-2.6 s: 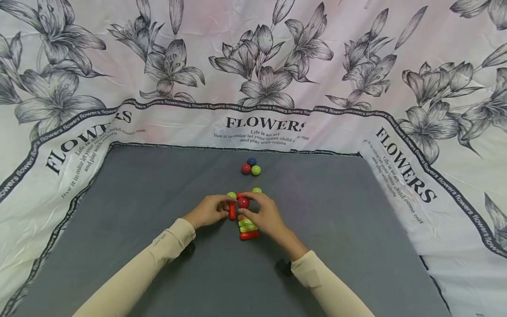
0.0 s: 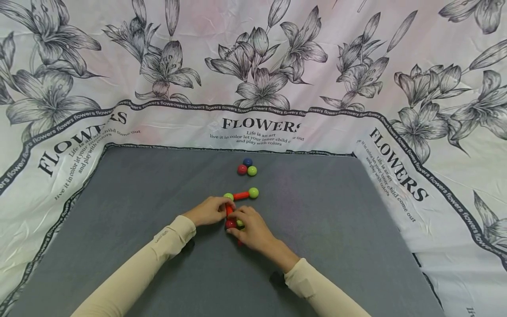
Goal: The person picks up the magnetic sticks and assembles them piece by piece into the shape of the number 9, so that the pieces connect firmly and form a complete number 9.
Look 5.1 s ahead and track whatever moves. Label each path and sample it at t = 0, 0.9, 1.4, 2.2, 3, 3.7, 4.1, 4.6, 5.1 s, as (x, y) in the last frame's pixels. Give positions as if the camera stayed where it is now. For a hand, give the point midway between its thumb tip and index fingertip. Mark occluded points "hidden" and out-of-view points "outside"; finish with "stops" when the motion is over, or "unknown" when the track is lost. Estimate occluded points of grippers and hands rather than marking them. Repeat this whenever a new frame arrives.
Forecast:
pink magnetic stick: hidden (239, 215) (238, 215) (237, 214) (242, 211) (275, 206) (284, 203) (286, 205) (276, 212)
left hand: (235, 210) (240, 220) (241, 219) (240, 219) (241, 223) (241, 224) (241, 223) (242, 222) (242, 208)
right hand: (232, 222) (244, 214) (244, 220) (242, 218) (248, 211) (279, 207) (288, 204) (288, 205) (281, 219)

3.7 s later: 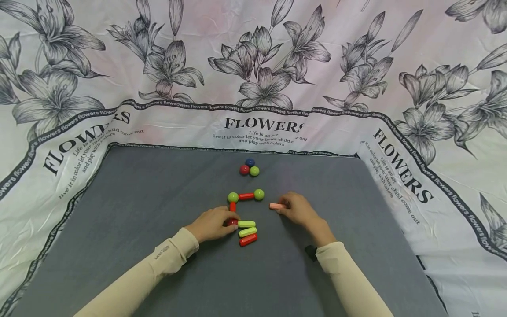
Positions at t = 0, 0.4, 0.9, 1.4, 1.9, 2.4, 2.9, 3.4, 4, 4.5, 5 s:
pink magnetic stick: (277, 206) (286, 204) (288, 206) (278, 213) (266, 208) (263, 207) (261, 206) (260, 205) (258, 205) (256, 206) (253, 205)
left hand: (243, 224) (243, 223) (244, 222) (244, 208) (255, 183) (254, 189) (252, 193) (253, 193) (252, 194) (251, 194) (248, 193)
right hand: (281, 208) (290, 205) (290, 206) (283, 220) (270, 213) (267, 212) (266, 211) (265, 210) (262, 210) stops

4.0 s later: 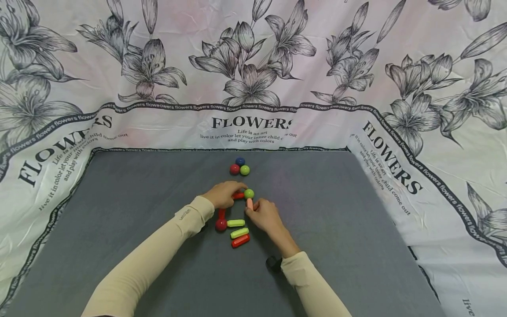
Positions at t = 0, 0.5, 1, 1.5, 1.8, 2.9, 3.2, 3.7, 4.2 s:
right hand: (253, 210) (250, 210) (251, 208) (252, 206) (255, 193) (248, 170) (247, 169) (248, 169) (250, 173)

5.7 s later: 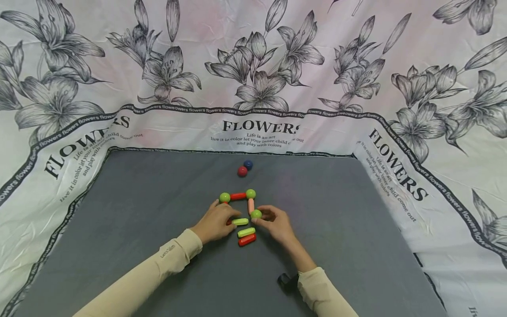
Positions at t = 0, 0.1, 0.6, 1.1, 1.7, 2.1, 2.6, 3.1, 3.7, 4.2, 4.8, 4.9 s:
right hand: (259, 214) (258, 214) (255, 217) (254, 218) (254, 213) (257, 213) (258, 213) (256, 214) (255, 208) (260, 213) (256, 226) (255, 227)

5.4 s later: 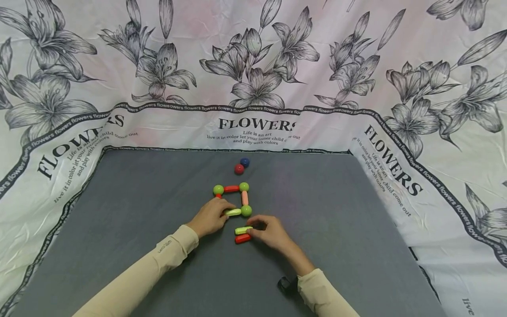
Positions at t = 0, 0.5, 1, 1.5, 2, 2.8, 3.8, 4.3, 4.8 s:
lime green magnetic stick: (243, 230) (243, 230) (252, 222) (254, 219) (249, 220) (248, 220) stops
right hand: (250, 227) (248, 231) (256, 224) (259, 221) (254, 222) (252, 223) (251, 224) (258, 209) (265, 172)

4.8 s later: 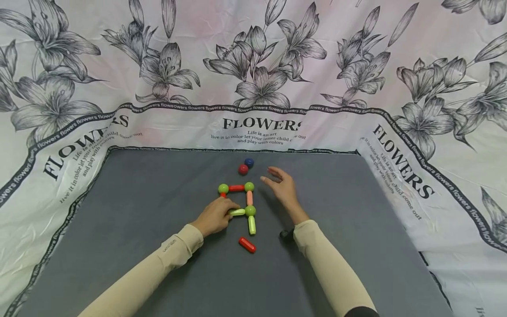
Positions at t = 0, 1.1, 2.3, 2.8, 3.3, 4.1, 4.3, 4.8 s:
right hand: (269, 173) (257, 161) (255, 161) (254, 161) (253, 161) (252, 161) (253, 160) (258, 160)

